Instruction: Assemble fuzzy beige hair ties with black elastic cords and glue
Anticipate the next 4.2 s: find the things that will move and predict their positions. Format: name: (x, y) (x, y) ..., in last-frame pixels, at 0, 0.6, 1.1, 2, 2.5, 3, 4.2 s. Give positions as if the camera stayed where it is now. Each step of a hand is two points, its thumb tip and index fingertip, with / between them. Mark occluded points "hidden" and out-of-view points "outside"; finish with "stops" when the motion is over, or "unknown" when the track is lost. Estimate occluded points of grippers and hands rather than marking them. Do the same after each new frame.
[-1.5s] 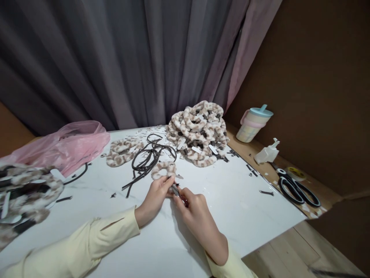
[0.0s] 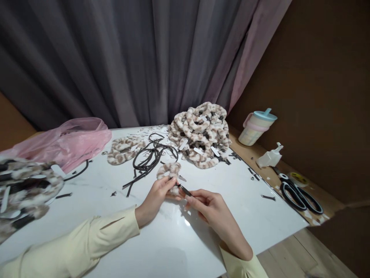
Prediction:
fuzzy beige leopard-print hair tie: (169, 176) (170, 176) (169, 175) (167, 175) (163, 172) (166, 174) (164, 171)
pink-handled thread snips: (191, 195) (190, 195) (189, 195) (186, 191) (178, 188) (189, 192) (182, 190)
left hand: (179, 177)/(180, 184) (178, 177)/(180, 184) (178, 177)/(182, 183) (182, 176)/(181, 188) (178, 175)/(175, 186) (178, 174)/(180, 184) (174, 169)/(176, 177)
right hand: (185, 194)/(183, 199) (185, 194)/(183, 200) (187, 196)/(183, 196) (196, 199)/(182, 187) (185, 197)/(177, 195) (187, 193)/(184, 197) (181, 191)/(179, 198)

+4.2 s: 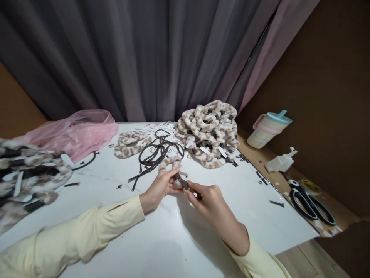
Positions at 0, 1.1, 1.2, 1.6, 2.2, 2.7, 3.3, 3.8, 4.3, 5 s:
fuzzy beige leopard-print hair tie: (171, 168) (169, 167) (169, 165) (178, 172) (179, 192) (189, 182) (195, 177) (183, 190) (185, 191) (186, 187)
pink-handled thread snips: (191, 189) (219, 189) (229, 188) (239, 185) (247, 192) stops
left hand: (182, 167)/(183, 175) (182, 166)/(185, 179) (183, 175)/(183, 175) (179, 184)/(185, 177) (183, 209)/(179, 207) (175, 194)/(188, 183) (180, 183)/(189, 187) (188, 189)/(176, 191) (175, 184)/(190, 175) (180, 183)/(189, 175)
right hand: (188, 189)/(185, 197) (214, 189)/(212, 194) (225, 186)/(223, 190) (235, 185)/(235, 180) (193, 208)/(193, 220) (187, 189)/(197, 201) (197, 182)/(188, 182) (191, 177)/(189, 182) (187, 182)/(193, 192) (197, 182)/(189, 185)

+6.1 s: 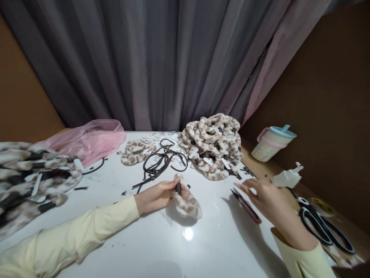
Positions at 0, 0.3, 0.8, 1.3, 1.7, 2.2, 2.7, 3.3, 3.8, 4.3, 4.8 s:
fuzzy beige leopard-print hair tie: (186, 201) (189, 200) (188, 196) (187, 195) (186, 194) (185, 194) (185, 193) (186, 193) (186, 192) (183, 184) (181, 196)
pink-handled thread snips: (246, 206) (242, 200) (221, 196) (193, 189) (194, 192) (193, 193) (191, 192) (193, 191) (189, 192) (182, 186) (188, 188)
left hand: (181, 179)/(184, 188) (180, 183)/(185, 190) (182, 186)/(185, 188) (178, 179)/(183, 181) (178, 180)/(182, 183) (179, 181)/(181, 185) (180, 181)/(181, 184) (181, 180)/(182, 183) (181, 180)/(182, 184) (176, 178)/(178, 180) (174, 177)/(173, 177)
right hand: (237, 185)/(241, 190) (241, 199)/(244, 209) (226, 194)/(222, 193) (190, 190)/(198, 197) (190, 194)/(197, 201) (189, 194)/(193, 202) (188, 192)/(192, 202) (189, 192)/(194, 200) (186, 192)/(189, 201) (182, 195)/(178, 193) (184, 192)/(191, 198)

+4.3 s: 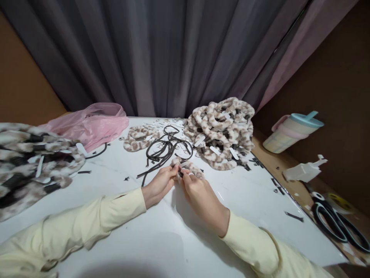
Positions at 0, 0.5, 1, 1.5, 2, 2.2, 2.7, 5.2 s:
fuzzy beige leopard-print hair tie: (188, 173) (186, 185) (189, 182) (191, 187) (183, 188) (185, 198) (187, 183) (164, 148)
pink-handled thread snips: (187, 175) (194, 177) (217, 170) (219, 178) stops
left hand: (181, 167)/(182, 169) (179, 165)/(178, 166) (178, 163)/(187, 163) (184, 169)/(187, 171) (179, 157)/(188, 176) (181, 162)/(193, 182) (181, 183)/(186, 172) (160, 146)/(168, 148)
right hand: (186, 184)/(182, 181) (189, 181)/(197, 188) (211, 170)/(215, 168) (211, 173)/(220, 172) (196, 164)/(195, 159) (182, 188)/(183, 179) (190, 175)/(190, 172) (179, 87)/(175, 111)

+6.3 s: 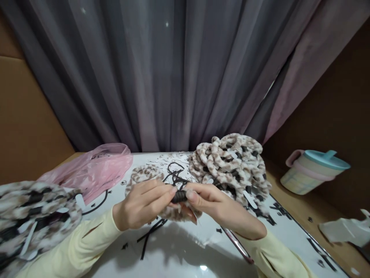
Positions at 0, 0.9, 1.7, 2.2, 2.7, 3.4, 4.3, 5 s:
fuzzy beige leopard-print hair tie: (176, 205) (183, 192) (177, 201) (177, 204) (181, 247) (191, 238) (192, 232) (191, 229)
pink-handled thread snips: (236, 243) (236, 243) (236, 243) (236, 243) (236, 243) (225, 220) (201, 225) (194, 219)
left hand: (171, 203)/(182, 193) (176, 194)/(169, 198) (183, 194)/(174, 206) (185, 194)/(182, 212) (186, 203)/(184, 222) (188, 206)/(193, 217) (186, 202)/(195, 212) (186, 201)/(193, 207)
right hand: (185, 192)/(186, 211) (189, 189)/(181, 190) (190, 197)/(188, 207) (194, 200)/(186, 202) (216, 198)/(214, 192) (229, 222)/(232, 232) (197, 225)/(204, 238) (193, 220)/(192, 225)

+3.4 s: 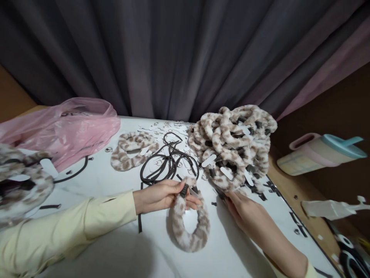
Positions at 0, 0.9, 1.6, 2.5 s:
fuzzy beige leopard-print hair tie: (190, 216) (191, 209) (190, 205) (191, 200)
pink-handled thread snips: (224, 195) (203, 204) (195, 196) (205, 197)
left hand: (189, 183)/(193, 194) (187, 177)/(195, 188) (186, 176)/(193, 183) (185, 179)/(188, 180)
right hand: (228, 198)/(229, 206) (199, 204)/(204, 216) (194, 198)/(191, 202) (199, 198)/(203, 206)

